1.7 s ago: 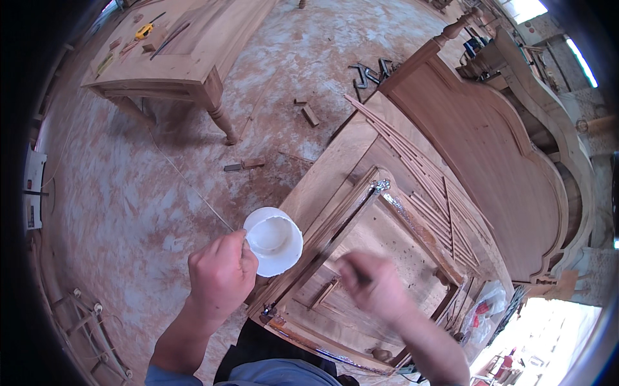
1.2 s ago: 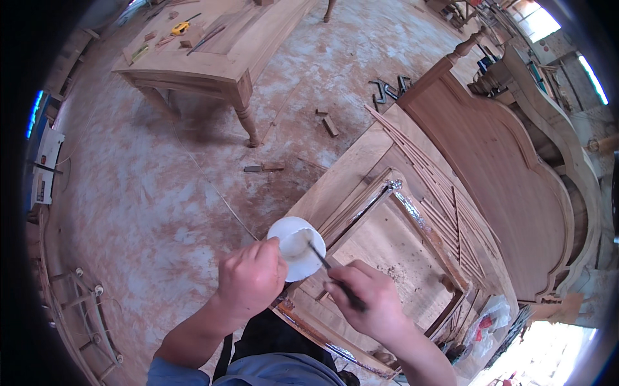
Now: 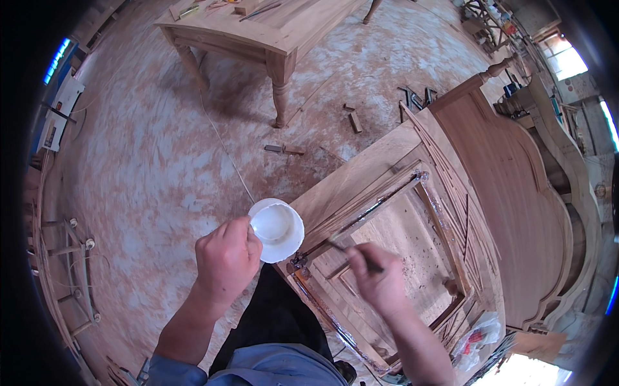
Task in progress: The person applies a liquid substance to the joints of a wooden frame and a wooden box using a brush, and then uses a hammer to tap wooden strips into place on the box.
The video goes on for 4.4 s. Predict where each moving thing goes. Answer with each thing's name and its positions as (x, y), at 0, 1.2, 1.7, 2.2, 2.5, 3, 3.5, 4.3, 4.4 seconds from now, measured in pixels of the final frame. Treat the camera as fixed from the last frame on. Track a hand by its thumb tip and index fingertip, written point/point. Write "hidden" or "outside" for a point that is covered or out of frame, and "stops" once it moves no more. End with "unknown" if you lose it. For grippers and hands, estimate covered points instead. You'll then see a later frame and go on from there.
white plastic glue cup: (275, 230) (278, 241) (289, 226) (296, 217) (291, 219) (258, 262) (213, 291) (88, 173) (84, 150)
thin dark-handled glue brush: (354, 255) (413, 223) (405, 233) (432, 212) (405, 234) (331, 291) (349, 278) (78, 168) (83, 143)
left hand: (246, 232)/(248, 223) (247, 241)/(249, 231) (256, 222)/(259, 215) (262, 213)/(266, 206) (257, 215)/(260, 207) (224, 260)/(224, 255) (190, 289)/(188, 285) (81, 179)/(82, 179) (79, 156)/(80, 153)
right hand: (351, 254)/(352, 254) (425, 224)/(414, 229) (403, 248)/(406, 241) (427, 223)/(430, 215) (404, 248)/(405, 240) (333, 303)/(331, 293) (362, 279)/(355, 275) (75, 170)/(81, 170) (80, 143)/(86, 144)

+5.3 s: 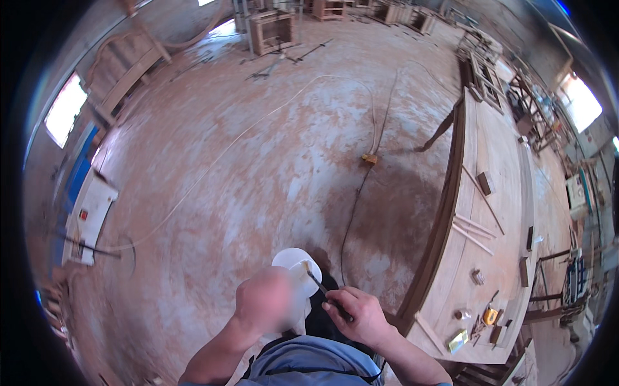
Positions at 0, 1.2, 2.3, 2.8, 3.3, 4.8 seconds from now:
white plastic glue cup: (297, 271) (390, 121) (425, 115) (418, 109) (415, 102) (349, 35)
thin dark-handled glue brush: (325, 291) (402, 129) (434, 122) (427, 116) (423, 109) (359, 35)
bunch of thin wooden strips: (472, 232) (472, 232) (464, 249) (470, 241) (468, 240) hidden
left hand: (295, 295)/(287, 284) (385, 101)/(387, 103) (425, 95)/(424, 97) (417, 90)/(416, 91) (411, 86)/(411, 87) (343, 33)/(342, 33)
right hand: (327, 305)/(331, 297) (451, 237)/(451, 242) (458, 255)/(456, 253) (469, 242)/(464, 248) (467, 237)/(465, 237) (464, 143)/(461, 146)

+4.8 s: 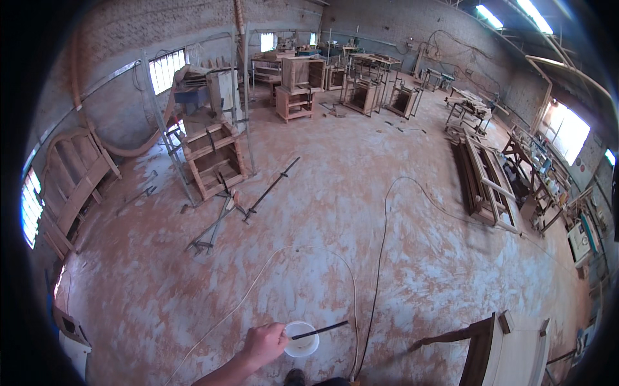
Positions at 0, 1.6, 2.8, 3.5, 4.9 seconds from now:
white plastic glue cup: (299, 339) (380, 347) hidden hidden hidden
thin dark-handled glue brush: (319, 330) (396, 356) hidden hidden hidden
left hand: (284, 333)/(282, 331) (399, 330)/(399, 327) unknown

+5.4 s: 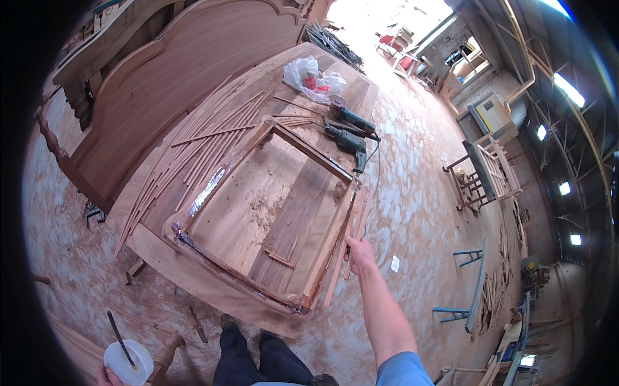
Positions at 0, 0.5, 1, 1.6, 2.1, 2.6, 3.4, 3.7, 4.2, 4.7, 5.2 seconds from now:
white plastic glue cup: (129, 362) (124, 359) (124, 359) outside hidden hidden hidden hidden hidden hidden hidden
thin dark-handled glue brush: (121, 339) (116, 336) (114, 335) outside hidden hidden hidden hidden hidden hidden hidden
bunch of thin wooden strips: (349, 240) (345, 238) (343, 239) (327, 271) outside hidden hidden hidden hidden hidden hidden
right hand: (347, 236)/(345, 237) (345, 236)/(346, 239) (342, 232)/(343, 235) (322, 269)/(316, 267) outside unknown

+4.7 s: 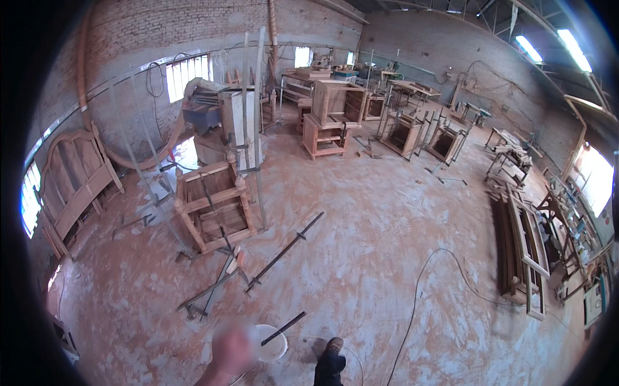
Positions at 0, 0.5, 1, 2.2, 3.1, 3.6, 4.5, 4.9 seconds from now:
white plastic glue cup: (266, 344) (293, 209) (303, 145) (266, 120) (285, 100) (309, 80) (320, 71) (319, 71)
thin dark-handled glue brush: (282, 329) (302, 200) (308, 140) (270, 117) (289, 99) (313, 79) (326, 73) (325, 73)
bunch of thin wooden strips: (405, 361) (409, 254) hidden (242, 87) (251, 83) (251, 83) hidden hidden
left hand: (249, 339)/(248, 334) (279, 206)/(278, 207) (294, 144)/(292, 144) (264, 122)/(263, 123) (280, 98)/(277, 99) (304, 80)/(305, 78) (318, 71)/(318, 70) (318, 71)/(317, 70)
right hand: outside (408, 267)/(407, 268) (388, 233)/(388, 236) (249, 92)/(251, 93) (299, 92)/(300, 96) (314, 78)/(314, 79) (326, 71)/(326, 73) (327, 71)/(326, 74)

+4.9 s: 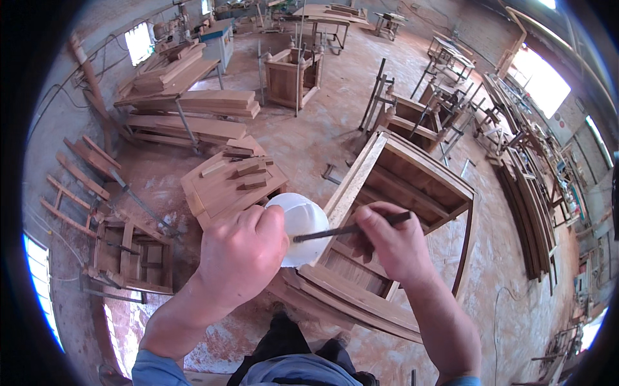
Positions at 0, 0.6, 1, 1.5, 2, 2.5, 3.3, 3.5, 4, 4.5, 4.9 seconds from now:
white plastic glue cup: (295, 230) (272, 222) (255, 222) (249, 227) (276, 197) (320, 176) (295, 187) (283, 192) (269, 202) (279, 189) (323, 216)
thin dark-handled glue brush: (350, 228) (369, 237) (355, 223) (375, 165) (376, 181) (376, 190) (395, 143) (380, 167) (391, 124) (372, 174) (353, 251)
left hand: (274, 228)/(271, 229) (255, 218)/(251, 214) (232, 218)/(232, 209) (224, 226)/(226, 216) (256, 196)/(255, 191) (304, 175)/(300, 175) (272, 187)/(274, 175) (259, 192)/(261, 180) (246, 203)/(247, 191) (256, 189)/(259, 176) (297, 217)/(306, 202)
right hand: (361, 210)/(354, 221) (393, 216)/(388, 228) (354, 218)/(357, 223) (373, 152)/(377, 165) (382, 168)/(378, 183) (395, 175)/(388, 185) (396, 135)/(395, 144) (377, 157)/(379, 168) (388, 114)/(393, 122) (409, 157)/(394, 181) (346, 253)/(350, 248)

